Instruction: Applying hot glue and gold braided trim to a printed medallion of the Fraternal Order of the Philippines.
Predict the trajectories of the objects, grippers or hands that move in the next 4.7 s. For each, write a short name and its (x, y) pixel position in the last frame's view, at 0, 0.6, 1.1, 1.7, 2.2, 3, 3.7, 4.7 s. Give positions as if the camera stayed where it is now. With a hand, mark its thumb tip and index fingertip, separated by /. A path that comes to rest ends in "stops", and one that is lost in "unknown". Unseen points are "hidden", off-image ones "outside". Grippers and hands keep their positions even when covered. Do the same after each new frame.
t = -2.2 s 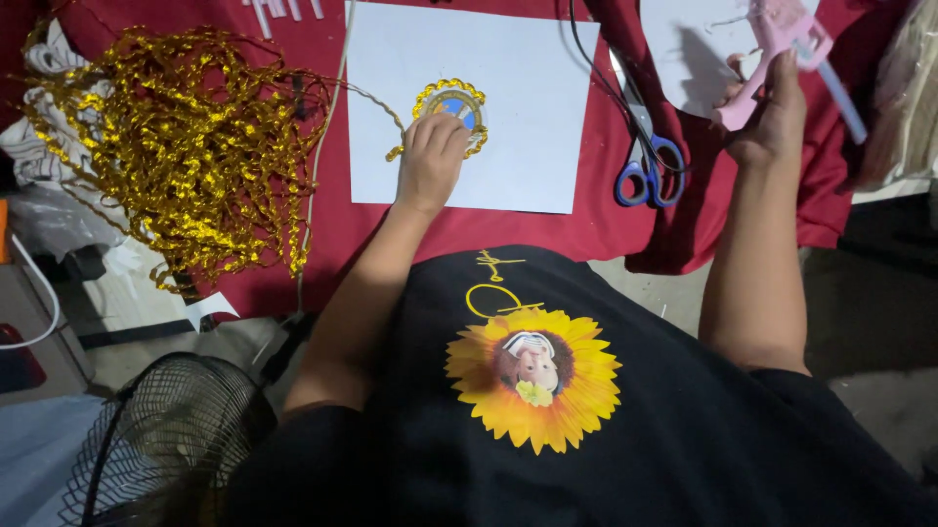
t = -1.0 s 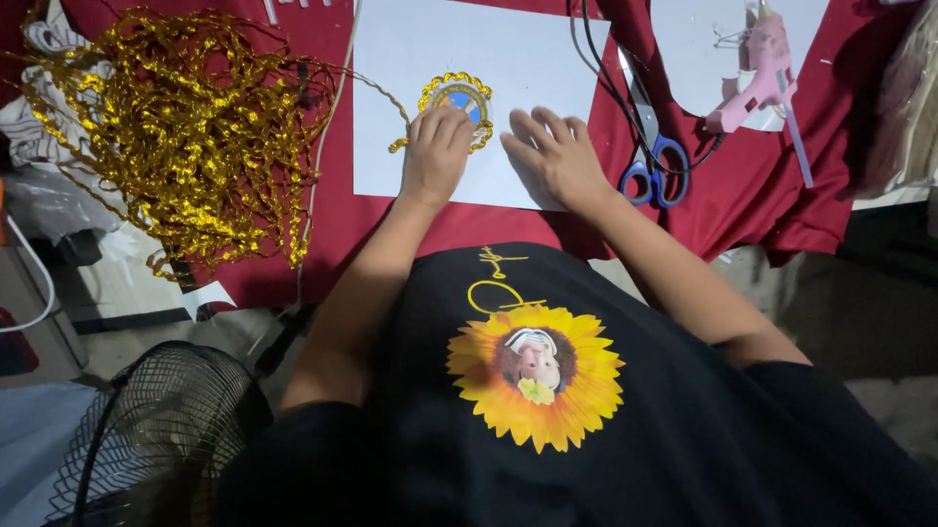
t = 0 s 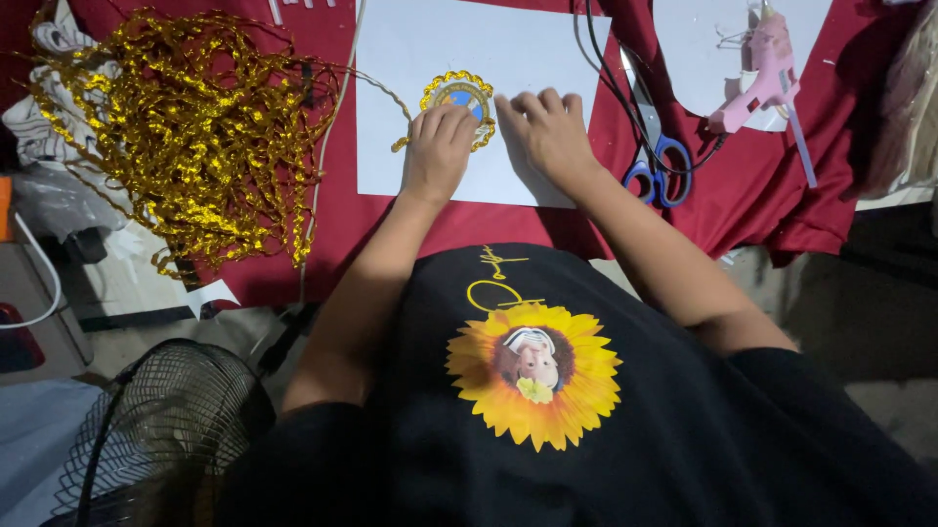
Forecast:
round blue printed medallion with gold edging: (457, 110) (459, 111) (467, 113) (474, 135) (474, 140) stops
gold braided trim strand: (402, 107) (402, 107) (404, 81) (402, 128) (400, 122) (394, 114) stops
left hand: (469, 132)/(474, 120) (471, 114)/(473, 108) (484, 98)/(482, 96) (480, 133)/(471, 136) (467, 116)/(457, 122) (460, 109)/(450, 118) (459, 100)/(450, 109) (459, 106)/(446, 116)
right hand: (521, 131)/(500, 100) (596, 71)/(601, 88) (499, 164)/(496, 147) (509, 154)/(509, 133) (507, 147)/(498, 103) (510, 147)/(489, 104) (511, 145)/(483, 106) (504, 136)/(486, 107)

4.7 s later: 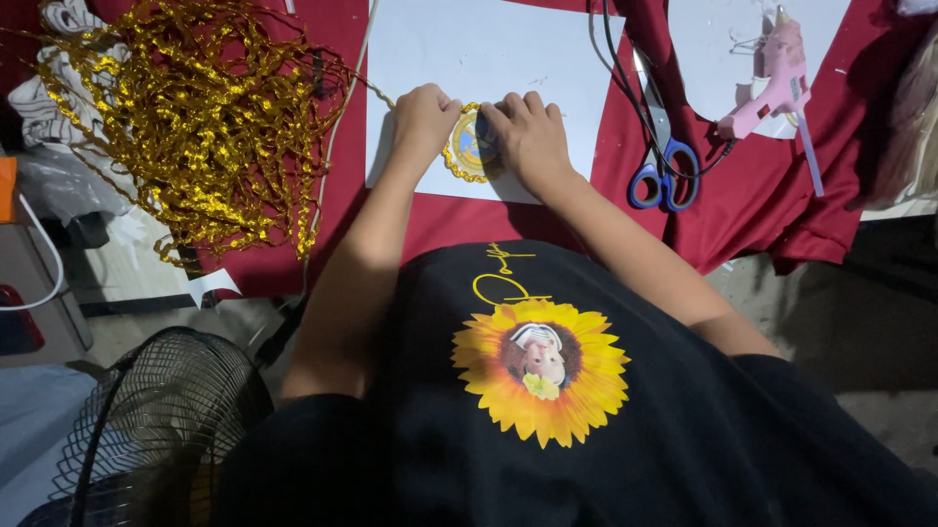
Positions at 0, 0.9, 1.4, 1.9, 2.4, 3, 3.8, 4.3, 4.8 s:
round blue printed medallion with gold edging: (476, 142) (476, 142) (476, 143) (477, 143) (477, 142) (479, 142) (490, 140) (495, 139) (502, 146)
left hand: (459, 101)/(445, 112) (457, 104)/(443, 110) (460, 105)/(444, 111) (455, 104)/(441, 108) (454, 106)/(440, 109) (455, 106)/(441, 108) (460, 123)/(450, 117) (469, 124)/(457, 93) (477, 117)/(466, 76)
right hand: (504, 134)/(486, 104) (519, 98)/(521, 101) (490, 138)/(486, 127) (488, 149)/(483, 130) (494, 144)/(491, 133) (486, 141)/(476, 119) (553, 95)/(549, 108) stops

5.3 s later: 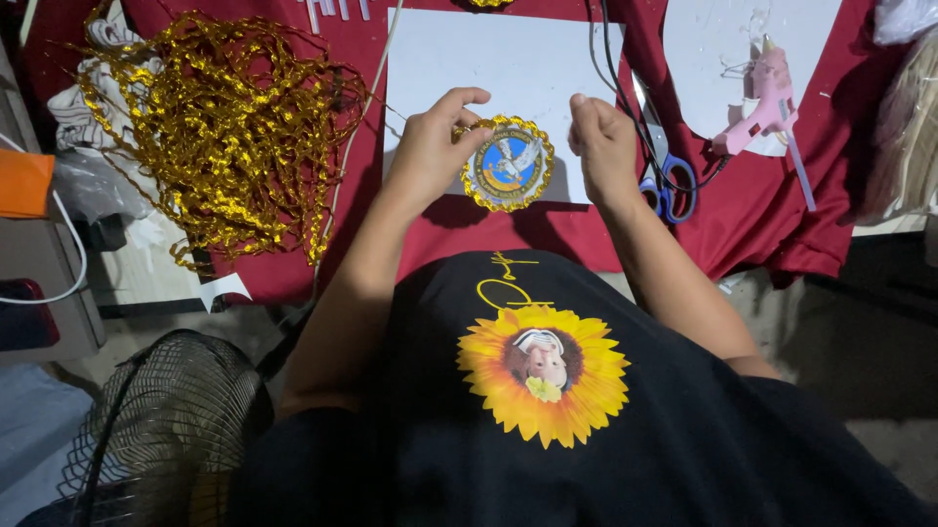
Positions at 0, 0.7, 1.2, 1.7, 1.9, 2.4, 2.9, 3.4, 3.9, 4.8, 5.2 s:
round blue printed medallion with gold edging: (507, 162) (511, 168) (509, 158) (499, 113) (489, 108) (515, 122) (523, 130) (525, 131) (528, 140) stops
gold braided trim strand: (397, 117) (397, 107) (395, 101) (439, 39) (429, 37) (457, 42) (470, 48) (476, 49) (484, 56) (483, 61) (489, 64)
left hand: (488, 132)/(484, 97) (497, 134)/(495, 97) (496, 121)/(488, 83) (472, 136)/(462, 111) (464, 133)/(456, 109) (484, 144)/(476, 118) (495, 153)/(484, 120) (499, 154)/(488, 118) stops
right hand: (576, 102)/(572, 130) (563, 118)/(552, 122) (541, 126)/(533, 139) (559, 95)/(544, 95) (623, 65)/(619, 64) (626, 77)/(614, 88) (585, 86)/(572, 89) (583, 87)/(568, 107) (572, 102)/(572, 112) (701, 36)/(683, 89) (668, 62)/(661, 94)

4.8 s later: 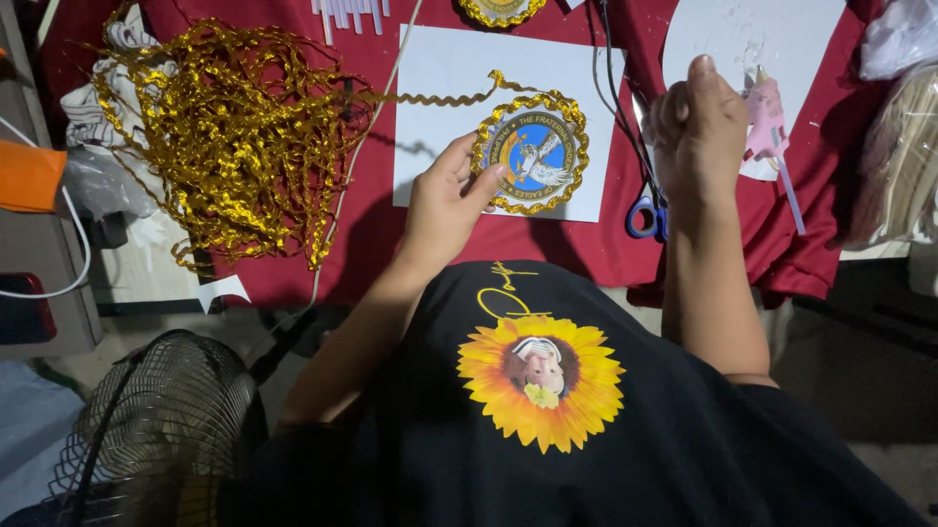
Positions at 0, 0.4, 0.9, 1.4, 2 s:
right hand: (702, 66)/(683, 115) (670, 89)/(662, 119) (608, 93)/(581, 103) (590, 108)/(595, 82) (622, 111)/(602, 98)

